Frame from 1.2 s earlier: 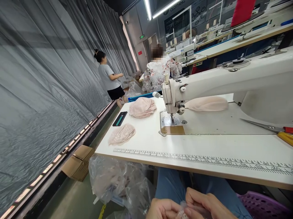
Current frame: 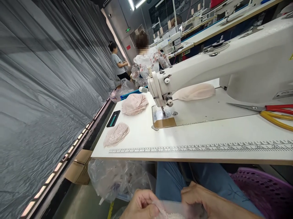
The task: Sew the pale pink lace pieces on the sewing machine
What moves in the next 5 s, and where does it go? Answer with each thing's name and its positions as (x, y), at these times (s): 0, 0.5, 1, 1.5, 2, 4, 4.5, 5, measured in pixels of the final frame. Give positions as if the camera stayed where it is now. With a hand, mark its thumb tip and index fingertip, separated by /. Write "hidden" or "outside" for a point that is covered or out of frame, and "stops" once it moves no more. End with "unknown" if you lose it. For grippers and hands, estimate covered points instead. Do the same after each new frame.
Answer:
pale pink lace piece with sheer mesh lining: (173, 212) (174, 214) (177, 217) (173, 218) (173, 217) (177, 216) (184, 216) (184, 218)
left hand: (156, 205)/(161, 211) outside outside outside outside outside outside outside
right hand: outside (184, 213)/(189, 218) outside outside outside unknown

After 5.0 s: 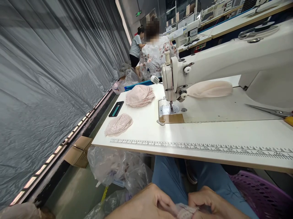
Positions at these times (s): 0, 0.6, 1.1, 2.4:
right hand: (187, 217)/outside outside outside/(188, 217) outside

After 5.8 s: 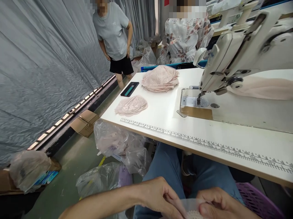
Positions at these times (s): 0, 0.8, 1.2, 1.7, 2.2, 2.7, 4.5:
pale pink lace piece with sheer mesh lining: (191, 210) (188, 213) (189, 210) (187, 205) (188, 201) (188, 201) (190, 205)
left hand: outside/(187, 217) outside/(175, 214) outside/(175, 214) outside/(177, 211) (182, 211)/(171, 204) (186, 218)/(174, 206) (195, 205)/(181, 206)
right hand: (197, 205)/outside (203, 218)/outside unknown

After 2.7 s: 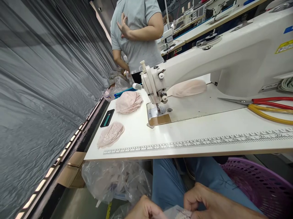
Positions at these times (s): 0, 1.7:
left hand: outside (175, 214)/outside
right hand: outside (178, 213)/outside

